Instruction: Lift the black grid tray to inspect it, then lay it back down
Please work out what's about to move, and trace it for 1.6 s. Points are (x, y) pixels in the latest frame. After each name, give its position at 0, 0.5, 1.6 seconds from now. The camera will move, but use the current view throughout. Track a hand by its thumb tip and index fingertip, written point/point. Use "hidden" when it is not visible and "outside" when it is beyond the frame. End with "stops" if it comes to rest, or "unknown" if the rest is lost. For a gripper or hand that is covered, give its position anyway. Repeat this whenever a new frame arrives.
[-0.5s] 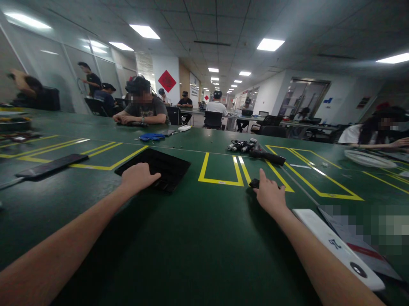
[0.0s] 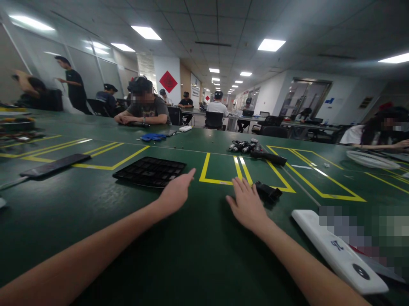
small black plastic device: (268, 193) (268, 193) (261, 190)
left hand: (183, 184)/(193, 170) (209, 209)/(216, 201) (159, 175)/(145, 178)
right hand: (228, 196)/(232, 179) (236, 190)/(236, 178) (257, 188)/(258, 186)

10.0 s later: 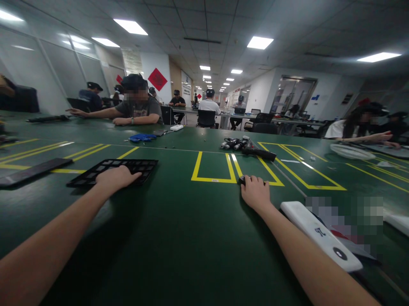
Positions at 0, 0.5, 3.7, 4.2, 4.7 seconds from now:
black grid tray: (116, 173) (122, 171) (209, 206) (195, 183) (124, 172)
left hand: (143, 173)/(127, 178) (146, 172)/(131, 177) (190, 192)/(188, 193) (181, 186)/(176, 182) (132, 166)/(127, 172)

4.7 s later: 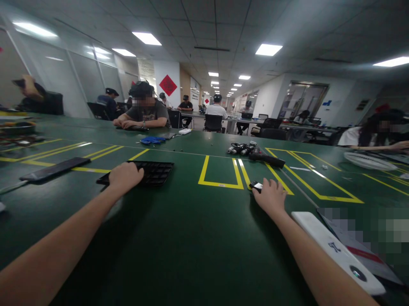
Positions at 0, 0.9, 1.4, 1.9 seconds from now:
left hand: (146, 168)/(141, 173) (205, 214)/(208, 207) (171, 169)/(171, 176) (146, 174)/(131, 179)
right hand: (254, 187)/(262, 179) (252, 190)/(254, 184) stops

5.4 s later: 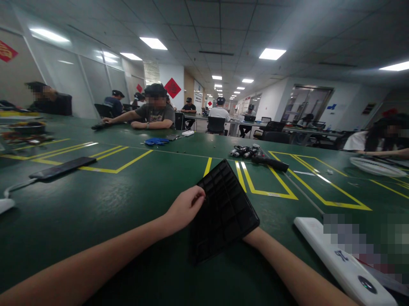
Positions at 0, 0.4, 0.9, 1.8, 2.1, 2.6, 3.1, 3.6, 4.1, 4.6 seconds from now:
black grid tray: (223, 210) (223, 209) (177, 167) (151, 176) (151, 176) (151, 176) (153, 176) (161, 178) (219, 190) (223, 201)
small black plastic device: hidden hidden (248, 180) (258, 189) (258, 189) (255, 187) (255, 187) (254, 186) hidden hidden
left hand: (204, 198)/(204, 199) (211, 210)/(207, 197) (174, 172)/(163, 176) (193, 193)/(202, 188) (208, 207)/(214, 195) (196, 193)/(194, 193) (152, 159)/(152, 167) (155, 180)/(145, 179) (208, 190)/(203, 188) (211, 204)/(206, 193)

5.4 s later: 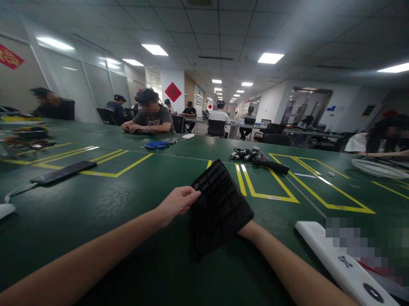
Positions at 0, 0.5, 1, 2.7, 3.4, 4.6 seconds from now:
black grid tray: (220, 207) (220, 208) (220, 208) (144, 176) (144, 178) hidden
left hand: (201, 192)/(195, 200) (204, 201)/(203, 201) (204, 199)/(198, 207) (156, 175)/(143, 181) (201, 198)/(207, 194) unknown
right hand: (215, 213)/(210, 196) (216, 211)/(211, 197) (217, 213)/(212, 198) (256, 192)/(258, 186) (208, 213)/(210, 200) (254, 192)/(256, 188)

